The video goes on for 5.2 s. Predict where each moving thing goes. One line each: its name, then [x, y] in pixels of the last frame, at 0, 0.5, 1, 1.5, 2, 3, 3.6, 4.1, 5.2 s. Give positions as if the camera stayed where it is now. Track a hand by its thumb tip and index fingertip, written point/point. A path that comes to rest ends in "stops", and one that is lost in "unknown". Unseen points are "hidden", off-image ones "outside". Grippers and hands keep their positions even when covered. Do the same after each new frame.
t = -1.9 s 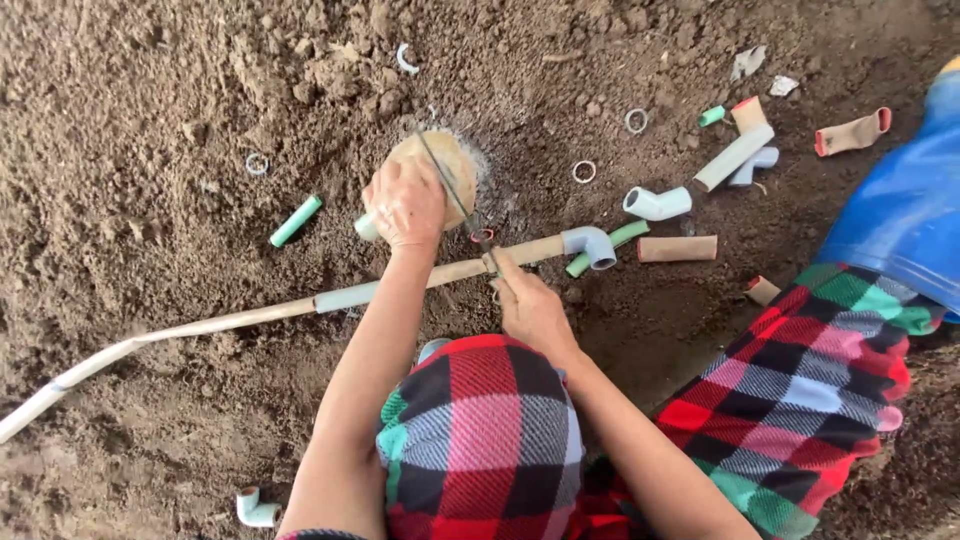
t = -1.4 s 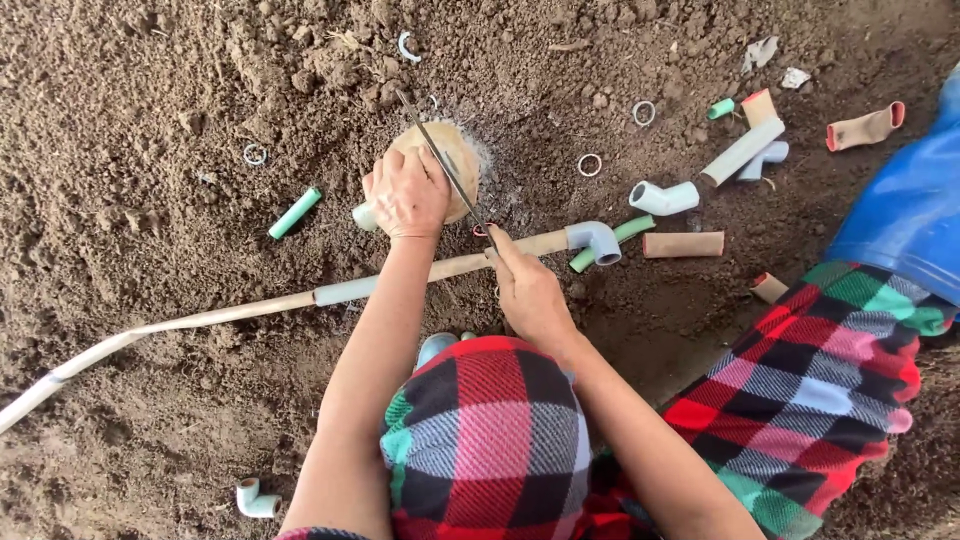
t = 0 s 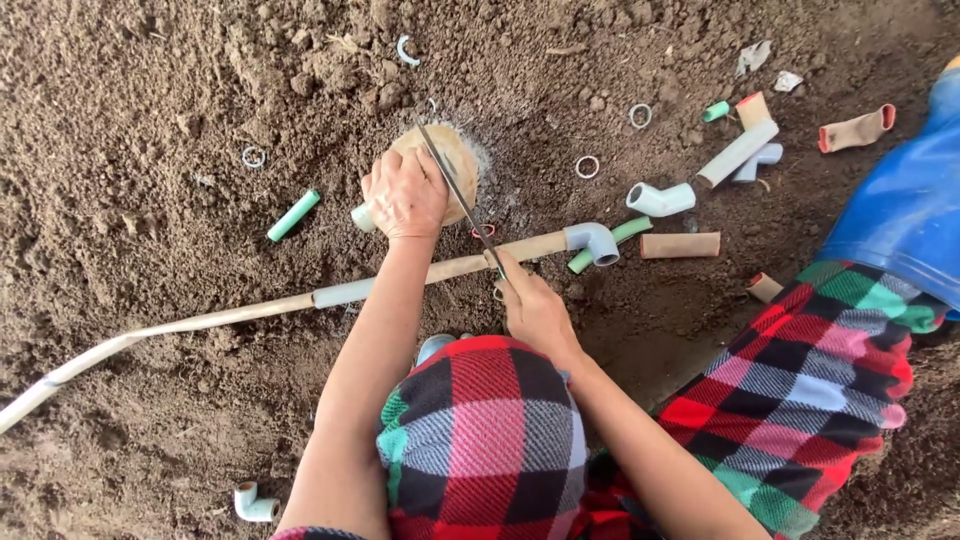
thin hacksaw blade: [465, 207] [466, 205] [464, 194] [462, 194] [446, 162] [457, 173] [481, 224] [469, 190] [465, 187]
short pale gray PVC pipe with fitting: [366, 216] [368, 216] [367, 209] [369, 216] [371, 211] [382, 215] [386, 209] [384, 203] [378, 210]
left hand: [422, 148]/[419, 168] [422, 145]/[419, 164] [425, 144]/[421, 164] [426, 147]/[422, 166] [426, 147]/[421, 164] [439, 146]/[434, 166] [443, 145]/[438, 162] [441, 137]/[436, 156] [433, 139]/[426, 158]
right hand: [504, 280]/[498, 243] [504, 285]/[501, 246] [507, 276]/[501, 239] [502, 267]/[497, 231] [499, 251]/[492, 217] [505, 265]/[498, 230] [502, 283]/[503, 248] [511, 274]/[508, 237] [502, 259]/[499, 226]

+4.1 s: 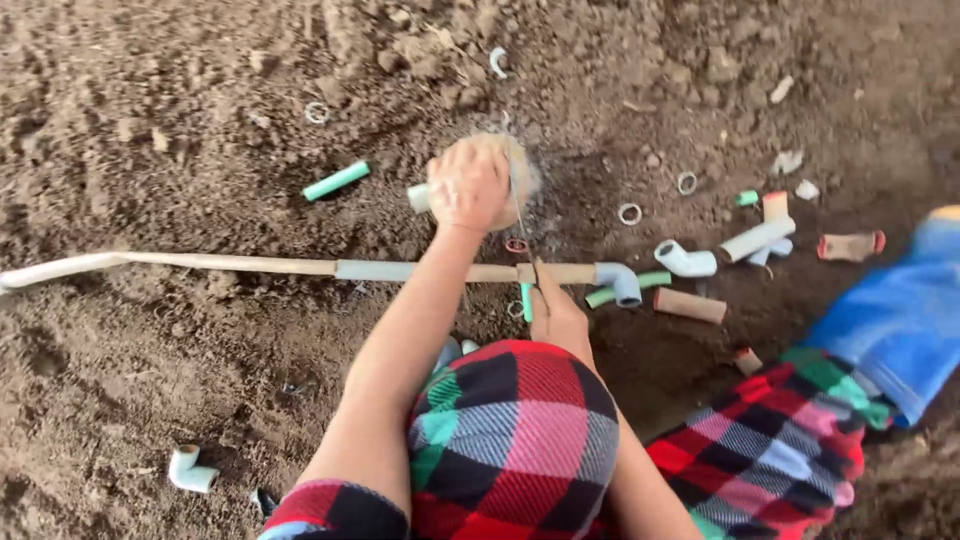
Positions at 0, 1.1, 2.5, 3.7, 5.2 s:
thin hacksaw blade: [518, 207] [517, 203] [508, 167] [514, 199] [516, 184]
right hand: [537, 294]/[538, 261] [535, 277]/[534, 248] [534, 254]/[531, 226] [533, 281]/[534, 250] [536, 267]/[533, 239]

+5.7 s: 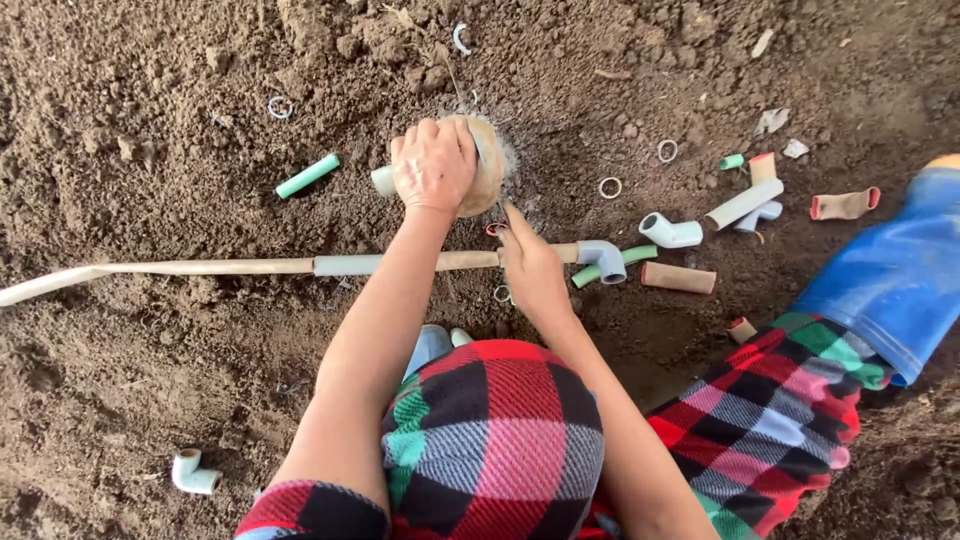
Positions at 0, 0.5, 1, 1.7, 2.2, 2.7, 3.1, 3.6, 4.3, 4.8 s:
thin hacksaw blade: [473, 139] [477, 135] [472, 130] [491, 186] [485, 175] [488, 182] [474, 140] [464, 120] [463, 119] [479, 156]
right hand: [511, 237]/[510, 206] [506, 226]/[508, 196] [503, 223]/[506, 192] [522, 267]/[520, 235] [518, 255]/[515, 227] [518, 265]/[517, 236] [508, 228]/[507, 196] [498, 210]/[499, 178] [496, 208]/[499, 170] [509, 248]/[508, 217]

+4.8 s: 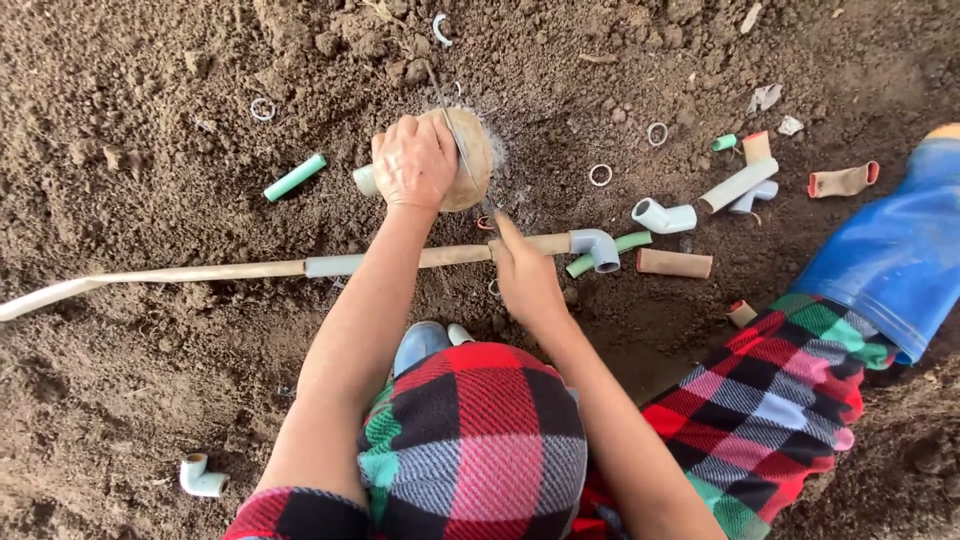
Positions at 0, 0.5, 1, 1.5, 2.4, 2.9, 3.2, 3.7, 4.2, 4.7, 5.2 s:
thin hacksaw blade: [461, 148] [477, 189] [455, 141] [439, 109] [472, 176] [442, 120] [469, 178] [448, 126] [455, 149] [467, 177] [470, 184]
right hand: [496, 241]/[495, 210] [512, 280]/[512, 247] [492, 226]/[490, 191] [477, 194]/[479, 160] [506, 252]/[505, 221] [477, 205]/[479, 171] [504, 265]/[505, 235] [486, 217]/[487, 182] [497, 225]/[496, 197] [505, 256]/[503, 228] [511, 272]/[508, 239]

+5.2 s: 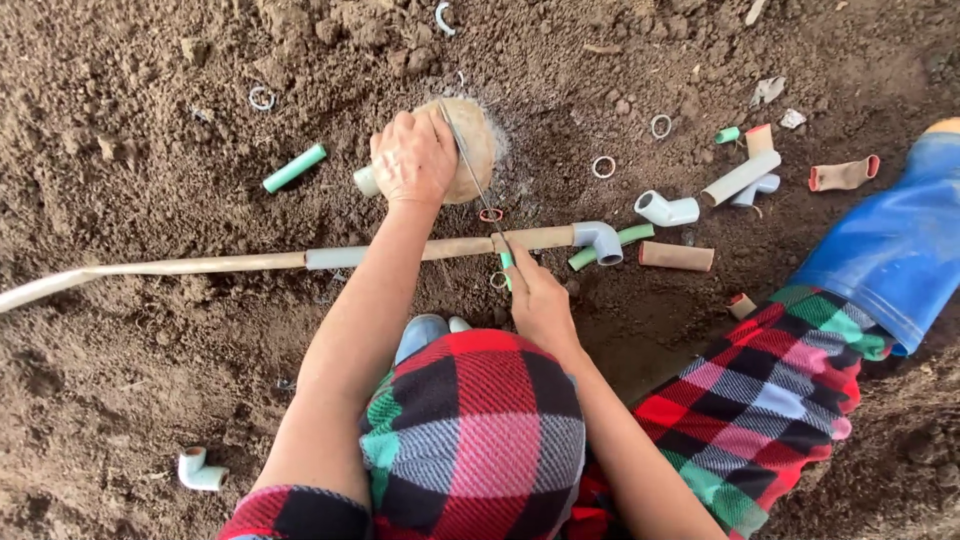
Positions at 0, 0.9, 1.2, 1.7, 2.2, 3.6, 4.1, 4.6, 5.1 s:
thin hacksaw blade: [474, 179] [466, 182] [475, 183] [439, 102] [469, 177] [484, 199] [460, 144] [456, 137] [476, 177]
right hand: [514, 267]/[511, 234] [505, 266]/[503, 235] [513, 278]/[509, 244] [484, 199]/[488, 164] [506, 271]/[504, 238] [526, 288]/[524, 261] [501, 231]/[496, 202] [489, 215]/[490, 191] [506, 256]/[508, 230]

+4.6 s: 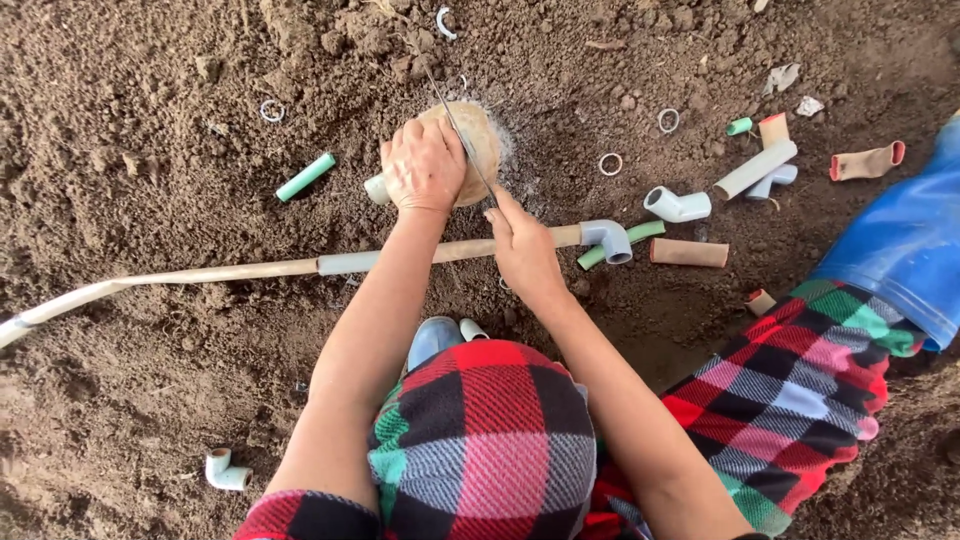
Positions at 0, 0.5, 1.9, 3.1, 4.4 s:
thin hacksaw blade: [461, 138] [482, 177] [460, 128] [476, 175] [482, 181]
right hand: [495, 215]/[496, 190] [514, 255]/[516, 229] [496, 220]/[500, 193] [513, 262]/[513, 234] [523, 269]/[522, 238]

